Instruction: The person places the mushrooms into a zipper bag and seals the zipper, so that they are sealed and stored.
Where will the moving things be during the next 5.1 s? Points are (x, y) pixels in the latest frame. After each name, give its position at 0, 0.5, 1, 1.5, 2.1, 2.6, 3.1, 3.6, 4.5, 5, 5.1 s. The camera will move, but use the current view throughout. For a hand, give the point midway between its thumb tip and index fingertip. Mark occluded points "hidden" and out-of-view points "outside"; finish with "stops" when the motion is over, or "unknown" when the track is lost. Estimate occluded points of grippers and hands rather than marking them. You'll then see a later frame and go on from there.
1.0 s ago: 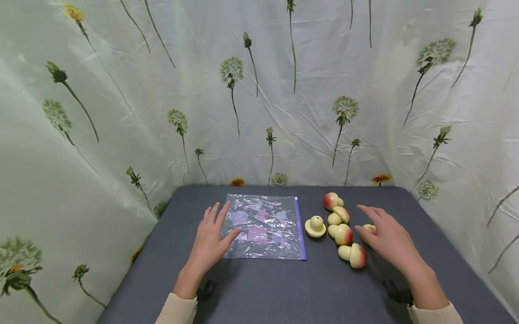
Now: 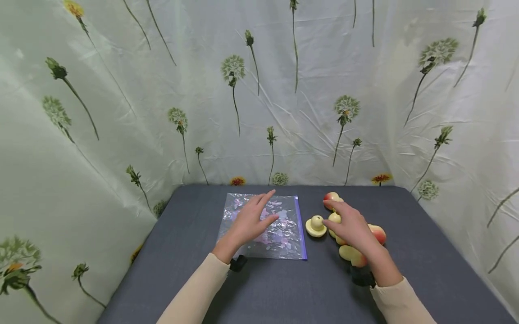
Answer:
left hand: (274, 205) (289, 208) (300, 215) (300, 220) (295, 220) (291, 216) (286, 210) (286, 208) (287, 215) (284, 221) (286, 222)
right hand: (323, 213) (316, 215) (316, 215) (313, 217) (312, 220) (311, 219) (308, 216) (300, 220) (294, 227) stops

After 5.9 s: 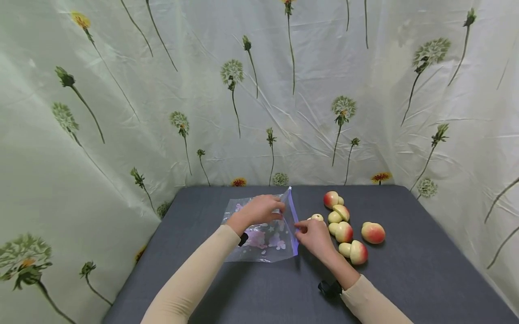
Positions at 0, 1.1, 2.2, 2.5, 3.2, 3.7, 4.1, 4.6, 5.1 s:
right hand: (294, 231) (296, 234) (295, 234) (294, 234) (294, 232) (303, 221) (312, 216) (314, 218) (314, 220)

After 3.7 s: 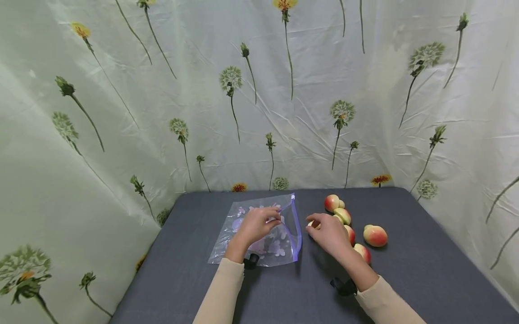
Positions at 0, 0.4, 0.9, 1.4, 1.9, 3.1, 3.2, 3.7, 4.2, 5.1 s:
cream toy mushroom: (315, 225) (315, 225) (315, 228) (315, 229) (314, 229) (317, 224) (318, 223) (318, 220) (316, 217) (306, 213)
left hand: (279, 224) (279, 224) (279, 221) (277, 221) (275, 219) (273, 216) (273, 216) (273, 216) (271, 215) (269, 214)
right hand: (305, 225) (314, 220) (316, 222) (316, 224) (314, 225) (317, 219) (317, 219) (317, 215) (317, 213) (307, 210)

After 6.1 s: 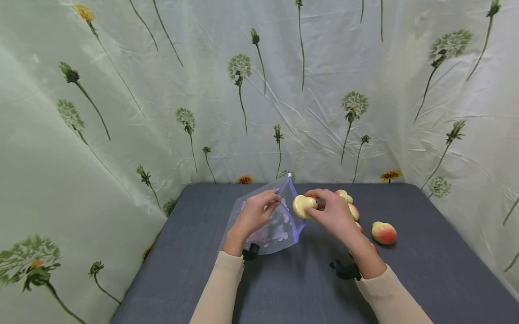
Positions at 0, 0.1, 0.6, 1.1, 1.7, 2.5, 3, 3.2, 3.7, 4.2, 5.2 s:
cream toy mushroom: (304, 206) (303, 205) (295, 207) (282, 225) stops
red-capped toy mushroom: (358, 228) (358, 228) (358, 228) (358, 228) (358, 228) (358, 228) (358, 228) (358, 228) (358, 228) (342, 233) (338, 231)
right hand: (304, 203) (302, 203) (293, 204) (295, 202) (307, 205) (326, 207) (338, 211) (341, 216) (343, 223) (341, 228) (337, 231)

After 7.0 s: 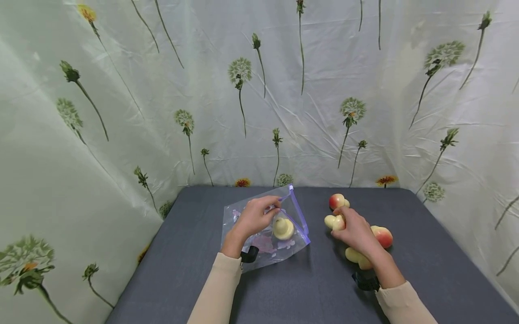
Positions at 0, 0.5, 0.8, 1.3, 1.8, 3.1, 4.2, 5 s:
clear zipper bag with purple seal: (264, 228) (266, 229) (265, 229) (266, 229) (266, 229) (266, 229) (264, 237) (263, 239)
red-capped toy mushroom: (337, 222) (333, 222) (330, 219) (318, 214) (305, 215) (295, 213) (284, 235) (284, 235)
left hand: (279, 210) (280, 210) (280, 210) (281, 211) (281, 211) (280, 211) (280, 215) (285, 221)
right hand: (332, 224) (328, 224) (327, 220) (314, 215) (302, 217) (294, 213) (299, 215) (306, 217)

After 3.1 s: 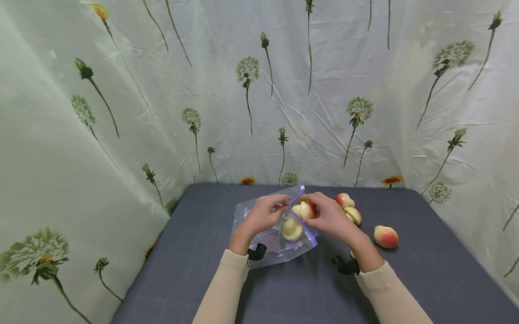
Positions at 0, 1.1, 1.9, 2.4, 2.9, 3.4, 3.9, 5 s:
clear zipper bag with purple seal: (272, 227) (270, 235) (270, 237) (269, 236) (268, 235) (268, 233) (271, 227) (275, 227)
red-capped toy mushroom: (304, 211) (293, 232) stops
left hand: (287, 209) (287, 213) (292, 219) (292, 218) (291, 217) (294, 216) (299, 212) (302, 211)
right hand: (300, 211) (306, 214) (313, 216) (322, 221) (329, 229) (335, 237) (338, 239) (350, 254)

